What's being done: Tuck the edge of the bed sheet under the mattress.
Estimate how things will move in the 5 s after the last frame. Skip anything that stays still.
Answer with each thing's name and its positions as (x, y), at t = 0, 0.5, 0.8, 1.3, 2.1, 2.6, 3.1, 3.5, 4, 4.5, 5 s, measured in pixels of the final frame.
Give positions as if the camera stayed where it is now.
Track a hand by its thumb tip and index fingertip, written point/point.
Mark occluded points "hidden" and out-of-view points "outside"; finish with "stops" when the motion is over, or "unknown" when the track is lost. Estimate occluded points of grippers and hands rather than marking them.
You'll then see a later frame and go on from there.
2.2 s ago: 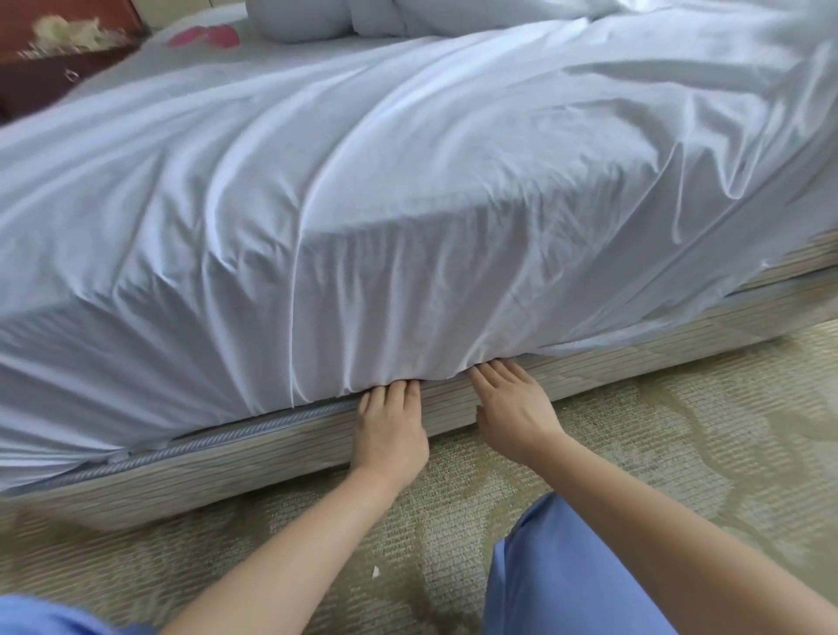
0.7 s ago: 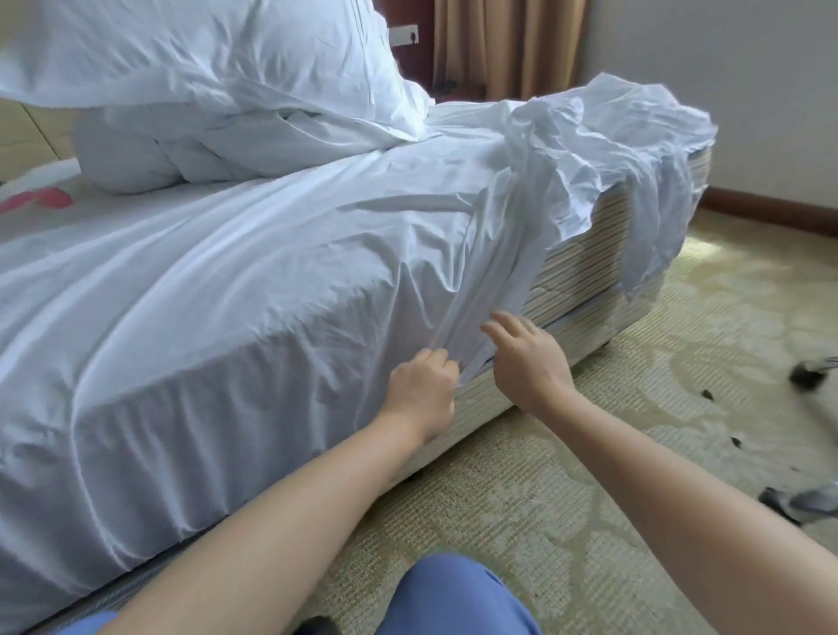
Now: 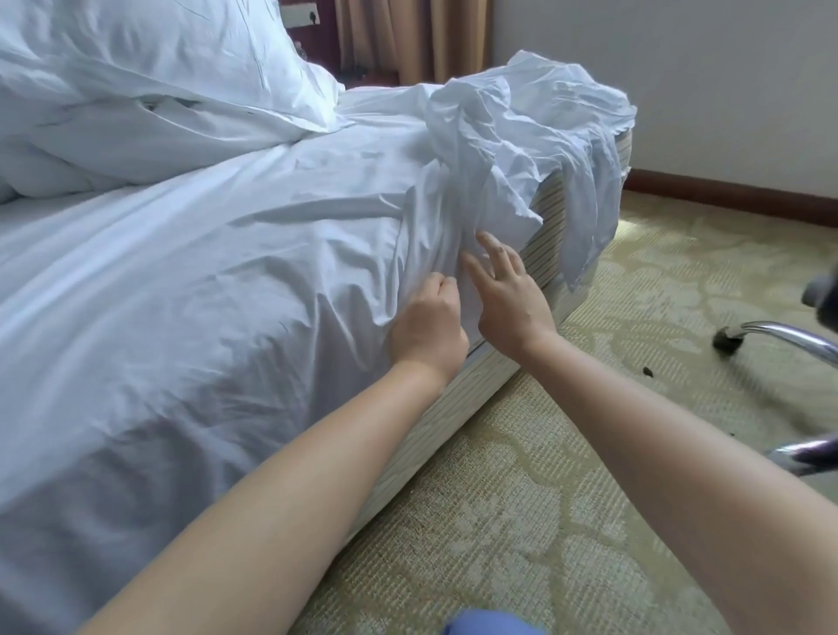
white bed sheet: (288, 288) (307, 284) (306, 279) (318, 280) (325, 299) (319, 296) (336, 282) (325, 290) (308, 303) (311, 301) (302, 305)
left hand: (437, 314)/(447, 286) (454, 313)/(449, 249) (464, 294)/(447, 254) (464, 342)/(470, 305) (417, 432)/(417, 429) (386, 467)/(392, 439) (432, 455)/(398, 393) (377, 487)/(398, 446) (326, 539)/(332, 528) (353, 518)/(354, 448) (354, 511)/(359, 452)
right hand: (495, 301)/(467, 249) (522, 309)/(499, 260) (485, 272)/(478, 267) (509, 311)/(514, 309) (460, 416)/(432, 384) (421, 429)/(401, 394) (411, 419)/(399, 392) (431, 449)/(399, 416) (404, 478)/(386, 461) (396, 491)/(375, 453) (410, 479)/(382, 432)

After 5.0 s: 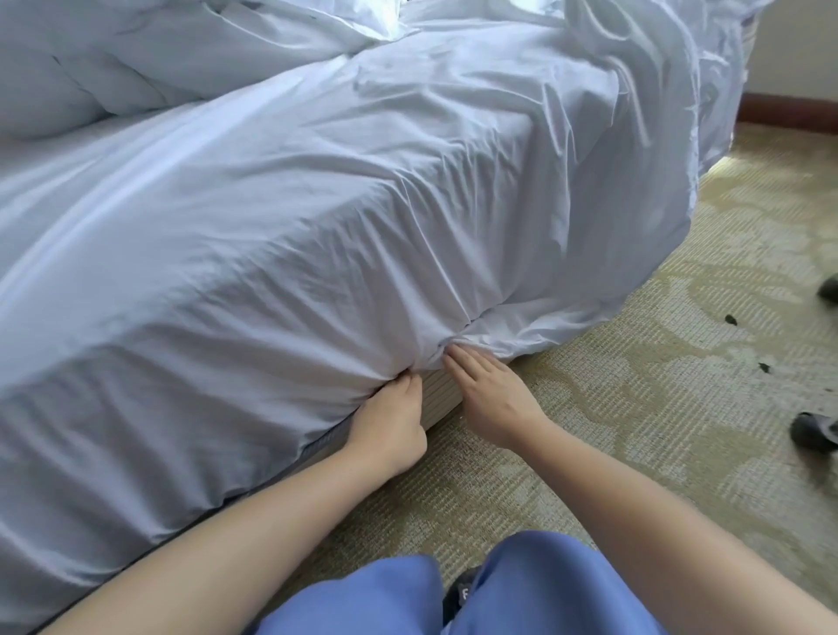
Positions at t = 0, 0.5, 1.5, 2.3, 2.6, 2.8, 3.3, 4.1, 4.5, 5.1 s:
white bed sheet: (367, 209) (372, 210) (384, 203) (370, 201) (370, 201) (372, 203) (369, 203) (371, 185) (420, 176) (442, 174)
left hand: (412, 412)/(418, 361) (417, 416)/(429, 356) (430, 408)/(436, 341) (421, 429)/(437, 358) (423, 426)/(435, 363) (426, 422)/(438, 368) (435, 400)/(442, 379) (514, 278)/(520, 225) (546, 272)/(553, 227) (536, 289)/(544, 282)
right hand: (466, 391)/(440, 344) (472, 384)/(453, 332) (481, 376)/(451, 331) (461, 350)/(453, 324) (467, 383)/(437, 335) (475, 366)/(458, 319) (489, 347)/(471, 312) (569, 281)/(538, 229) (622, 273)/(583, 231) (577, 307)/(547, 273)

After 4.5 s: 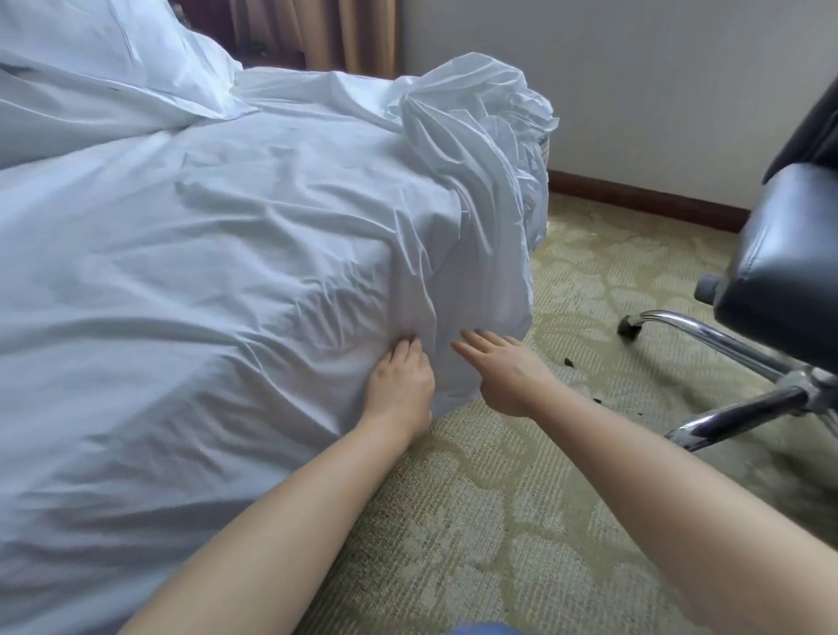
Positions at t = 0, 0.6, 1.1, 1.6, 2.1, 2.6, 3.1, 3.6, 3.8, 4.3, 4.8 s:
white bed sheet: (275, 288) (301, 271) (313, 272) (318, 275) (306, 275) (310, 277) (310, 285) (305, 281) (307, 281) (309, 285) (312, 278)
left hand: (422, 381)/(423, 332) (415, 392)/(421, 379) (431, 406)/(418, 386) (397, 426)/(399, 397) (399, 391)/(403, 400) (403, 389)/(405, 405) (397, 435)/(391, 405) (389, 474)/(375, 428) (396, 478)/(373, 437) (403, 436)/(372, 387) (434, 399)/(419, 352)
right hand: (489, 370)/(450, 330) (454, 393)/(422, 359) (438, 378)/(419, 362) (457, 377)/(433, 358) (454, 365)/(444, 357) (438, 392)/(408, 376) (416, 384)/(404, 379) (419, 381)/(416, 384) (428, 391)/(406, 380) (424, 406)/(393, 388) (462, 367)/(438, 360)

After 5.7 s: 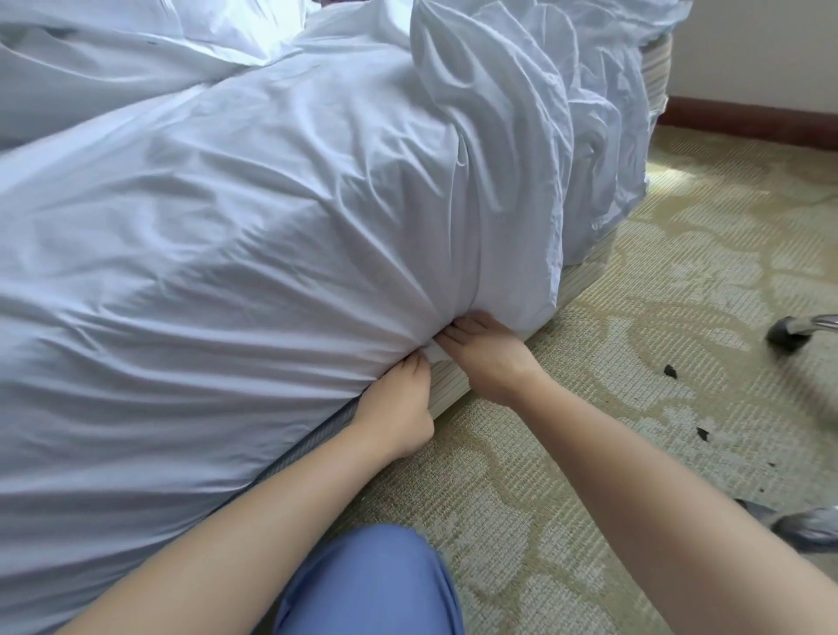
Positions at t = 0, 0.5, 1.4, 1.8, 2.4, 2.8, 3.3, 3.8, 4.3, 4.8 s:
white bed sheet: (301, 236) (300, 236) (309, 229) (312, 225) (313, 223) (308, 227) (271, 199) (309, 163) (344, 129) (378, 133)
left hand: (417, 400)/(424, 345) (409, 402)/(424, 347) (437, 399)/(433, 331) (438, 390)/(437, 330) (439, 381)/(446, 320) (441, 382)/(442, 338) (436, 291)/(450, 273) (471, 172)/(472, 147) (500, 165)/(491, 143) (514, 138)/(505, 137)
right hand: (480, 364)/(452, 345) (493, 395)/(459, 360) (474, 344)/(444, 324) (497, 339)/(465, 295) (481, 321)/(473, 312) (509, 349)/(479, 295) (534, 238)/(494, 185) (520, 117)/(508, 92) (529, 98)/(525, 100) (579, 154)/(569, 144)

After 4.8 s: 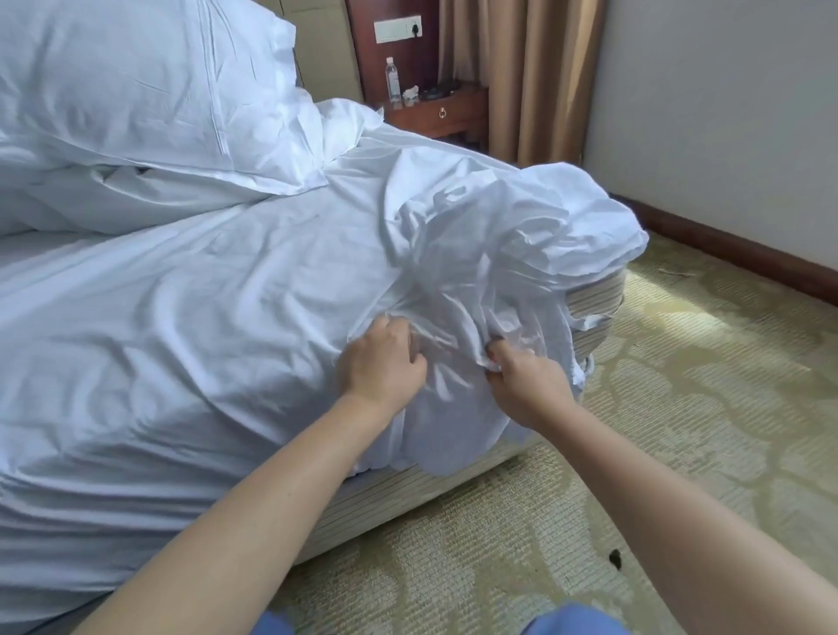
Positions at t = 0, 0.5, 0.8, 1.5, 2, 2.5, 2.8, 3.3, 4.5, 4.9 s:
white bed sheet: (295, 327) (324, 340) (337, 329) (371, 315) (377, 313) (375, 313) (369, 316) (371, 314) (374, 315) (368, 320)
left hand: (412, 349)/(403, 347) (450, 382)/(445, 341) (457, 344)/(448, 313) (517, 298)/(511, 307) (504, 346)/(500, 332) (460, 412)/(469, 409) (437, 424)/(450, 416) (438, 459)/(442, 457) (417, 487)/(418, 466) (421, 500)/(419, 456)
right hand: (489, 359)/(490, 343) (504, 395)/(504, 394) (501, 336)/(538, 320) (568, 366)/(576, 370) (531, 407)/(528, 414) (476, 440)/(492, 435) (574, 427)/(574, 425) (513, 429)/(563, 425) (474, 468)/(469, 446) (467, 499)/(451, 478)

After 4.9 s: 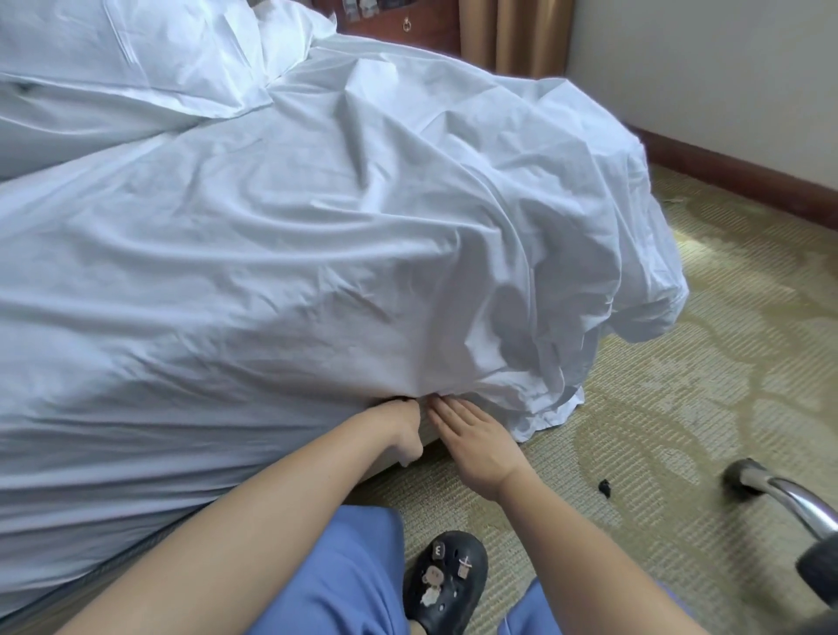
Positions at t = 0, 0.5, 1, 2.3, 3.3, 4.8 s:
white bed sheet: (334, 262) (341, 253) (330, 263) (337, 257) (313, 80) outside
left hand: (409, 454)/(405, 408) (394, 438)/(401, 411) (401, 430)/(413, 405) (458, 339)/(476, 314) (549, 126)/(557, 127) outside
right hand: (458, 449)/(440, 427) (426, 394)/(418, 384) (467, 402)/(438, 369) (525, 325)/(516, 300) (598, 182)/(594, 199) outside

